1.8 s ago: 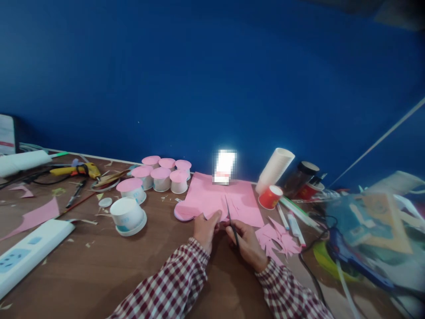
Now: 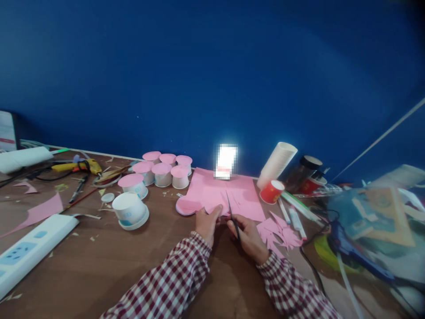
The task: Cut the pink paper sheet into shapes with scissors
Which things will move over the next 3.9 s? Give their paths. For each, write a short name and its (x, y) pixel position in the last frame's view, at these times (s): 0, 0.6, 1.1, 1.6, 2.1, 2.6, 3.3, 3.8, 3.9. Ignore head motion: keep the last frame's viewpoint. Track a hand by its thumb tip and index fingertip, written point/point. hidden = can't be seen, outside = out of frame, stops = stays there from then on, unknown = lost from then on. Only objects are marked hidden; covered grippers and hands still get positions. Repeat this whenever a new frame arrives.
black-handled scissors: (232, 215) (232, 216) (232, 215) (232, 215) (236, 213) stops
right hand: (228, 223)/(225, 221) (228, 223)/(225, 223) (228, 222)/(225, 222) (229, 221)/(226, 220) (232, 217)/(228, 219) (235, 217)/(233, 208) (232, 218)/(234, 206) (234, 215)/(239, 221) (233, 214)/(238, 220)

